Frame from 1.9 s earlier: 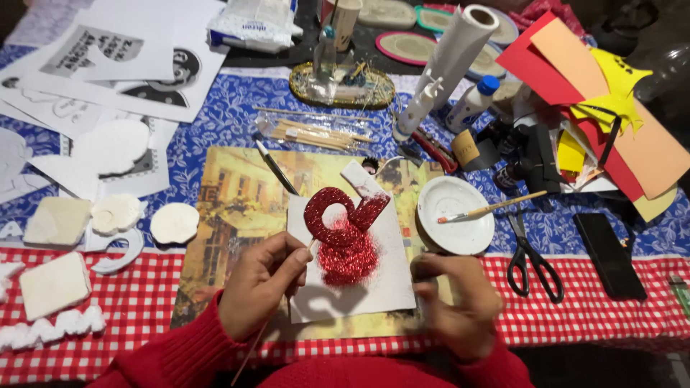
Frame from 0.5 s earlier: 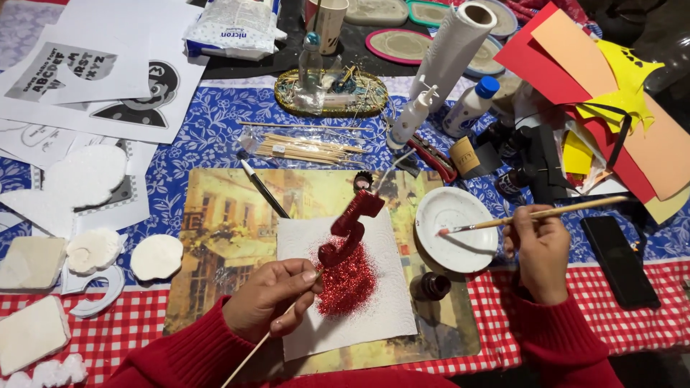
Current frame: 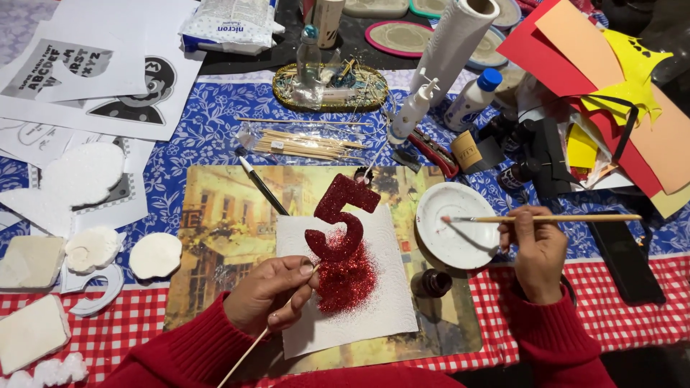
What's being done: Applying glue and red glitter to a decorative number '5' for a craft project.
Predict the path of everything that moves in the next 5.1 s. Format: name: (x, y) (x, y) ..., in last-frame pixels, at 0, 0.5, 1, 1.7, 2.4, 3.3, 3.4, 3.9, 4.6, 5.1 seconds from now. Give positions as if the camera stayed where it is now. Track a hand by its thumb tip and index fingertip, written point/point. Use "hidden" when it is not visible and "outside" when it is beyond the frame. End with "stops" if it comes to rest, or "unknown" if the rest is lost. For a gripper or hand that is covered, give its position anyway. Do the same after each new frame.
red glitter number 5 on a stick: (342, 218) (341, 220) (353, 235) (362, 267) (366, 287) stops
wooden-handled paintbrush: (541, 219) (533, 225) (527, 235) (576, 281) (548, 309) (545, 305) (554, 302) (554, 291) (517, 253) (562, 353)
left hand: (304, 268)/(309, 283) (303, 268)/(307, 283) (302, 277)/(304, 295) (307, 318)/(308, 324) (309, 341)/(306, 352) (307, 342)/(305, 354) (306, 342)/(305, 352) (307, 341)/(306, 351) (305, 341)/(305, 351) (308, 336)/(306, 347)
right hand: (522, 213)/(512, 216) (533, 219)/(523, 221) (539, 227)/(530, 234) (566, 270)/(552, 266) (506, 293)/(502, 283) (499, 288)/(495, 282) (513, 281)/(508, 277) (517, 272)/(512, 266) (505, 243)/(494, 239) (486, 315)/(486, 304)

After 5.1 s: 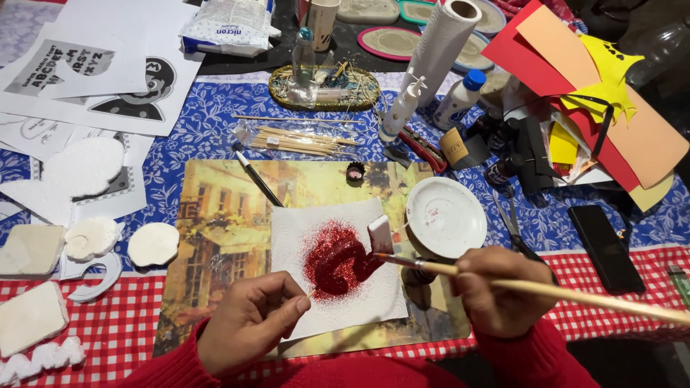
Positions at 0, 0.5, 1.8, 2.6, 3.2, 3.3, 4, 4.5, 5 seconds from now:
wooden-handled paintbrush: (525, 287) (525, 305) (512, 267) (459, 297) (508, 302) (526, 294) (527, 239) (522, 231) (528, 232)
right hand: (466, 275)/(467, 265) (463, 278)/(473, 266) (470, 268)/(468, 250) (433, 281)/(434, 275) (467, 273)/(479, 268) (486, 274)/(493, 259) (492, 232)/(489, 231) (493, 223)/(488, 222) (499, 222)/(495, 222)

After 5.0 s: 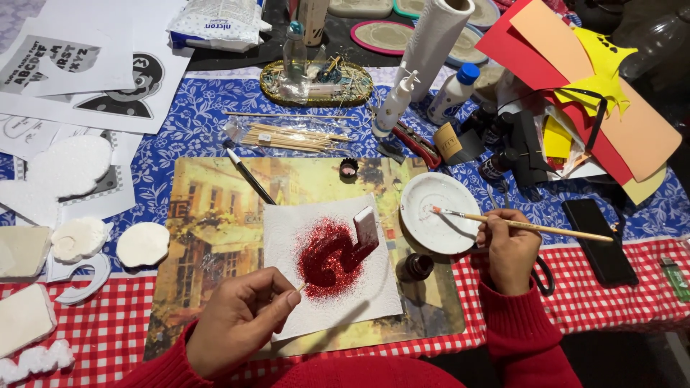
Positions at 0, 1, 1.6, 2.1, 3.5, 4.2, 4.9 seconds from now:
red glitter number 5 on a stick: (343, 249) (342, 249) (352, 271) (347, 267) (343, 268) (344, 268) (342, 262)
wooden-handled paintbrush: (521, 224) (506, 224) (506, 283) (499, 302) (487, 291) (492, 299) (516, 303)
left hand: (292, 298)/(293, 307) (292, 299)/(293, 308) (302, 319)/(299, 329) (296, 314)/(294, 326) (290, 318)/(289, 330) (290, 317)/(288, 329) (282, 309)/(287, 317)
right hand: (492, 215)/(488, 215) (490, 219)/(483, 217) (489, 275)/(482, 261) (469, 288)/(470, 273) (473, 278)/(463, 269) (466, 282)/(461, 275) (511, 296)/(501, 279)

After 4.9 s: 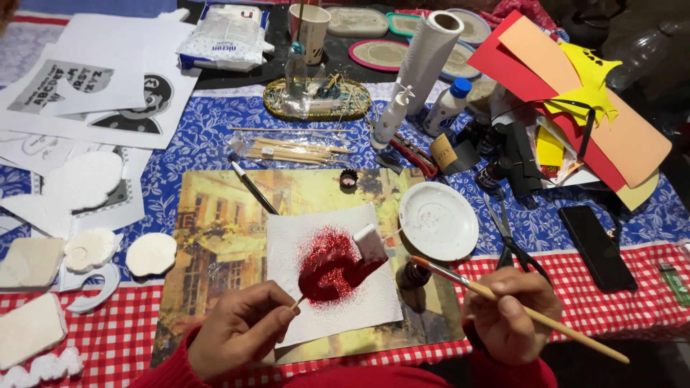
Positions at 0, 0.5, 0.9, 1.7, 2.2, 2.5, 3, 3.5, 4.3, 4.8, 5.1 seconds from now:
red glitter number 5 on a stick: (345, 267) (324, 259) (330, 257) (331, 256) (332, 255) (331, 261) (332, 269) (332, 268) (324, 261) (334, 267) (330, 264)
wooden-handled paintbrush: (515, 308) (516, 306) (483, 305) (469, 312) (460, 281) (457, 278) (456, 270) (472, 291) (484, 309) (478, 280) (477, 275)
left hand: (286, 313)/(291, 320) (276, 286)/(283, 282) (284, 282)/(288, 280) (286, 280)/(289, 279) (284, 282)/(289, 280) (283, 287)/(286, 285) (282, 294)/(287, 292) (281, 295)/(286, 294) (279, 293)/(284, 296) (282, 296)/(287, 299) (281, 295)/(286, 301)
right hand: (510, 302)/(500, 284) (514, 305)/(501, 290) (479, 306)/(474, 285) (463, 311)/(456, 291) (472, 273)/(454, 271) (465, 269)/(447, 268) (465, 262)/(447, 258) (468, 281)/(460, 265) (482, 306)/(481, 286) (484, 277)/(466, 266) (482, 268)/(465, 262)

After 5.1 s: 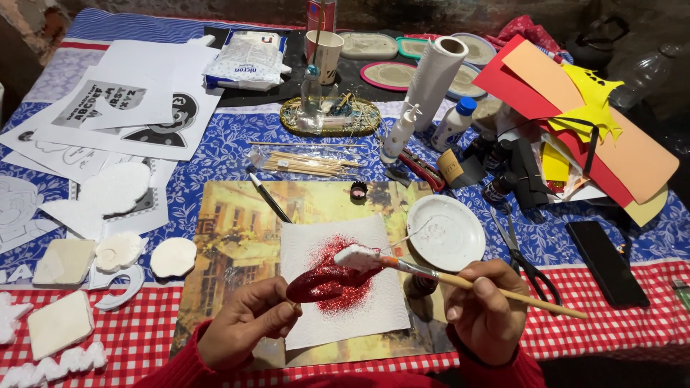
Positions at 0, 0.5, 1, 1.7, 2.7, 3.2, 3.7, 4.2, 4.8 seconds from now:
red glitter number 5 on a stick: (336, 277) (335, 276) (337, 275) (339, 275) (342, 269) (344, 265) (343, 262) stops
wooden-handled paintbrush: (480, 288) (481, 291) (479, 289) (475, 305) (481, 321) (447, 312) (435, 312) (433, 312) (421, 314)
left hand: (289, 307)/(293, 313) (289, 305)/(293, 311) (288, 304)/(293, 311) (293, 308)/(294, 318) (300, 308)/(303, 318) (308, 307)/(309, 318) stops
right hand: (484, 281)/(468, 275) (489, 281)/(472, 281) (490, 279)/(472, 277) (462, 298)/(458, 284) (456, 303)/(457, 291) (428, 295)/(435, 286) (427, 316)/(436, 301) (426, 312)/(437, 300) (407, 302)/(417, 294)

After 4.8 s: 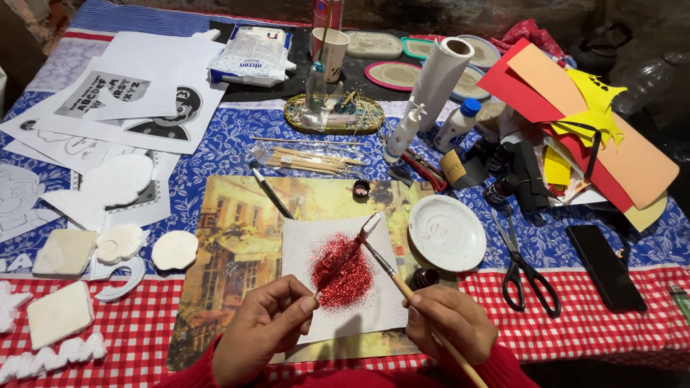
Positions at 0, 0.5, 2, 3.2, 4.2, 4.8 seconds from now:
red glitter number 5 on a stick: (346, 257) (344, 258) (333, 269) (333, 278) (336, 292) (337, 293)
wooden-handled paintbrush: (425, 313) (426, 312) (499, 308) (483, 318) (471, 297) (471, 305)
left hand: (310, 301)/(310, 314) (311, 301)/(310, 314) (287, 300)/(292, 300) (289, 299)/(291, 299) (288, 308)/(293, 308) (287, 310)/(293, 309)
right hand: (410, 300)/(421, 292) (416, 305)/(427, 296) (495, 304)/(488, 286) (491, 321)/(478, 305) (473, 296)/(464, 281) (473, 310)/(464, 293)

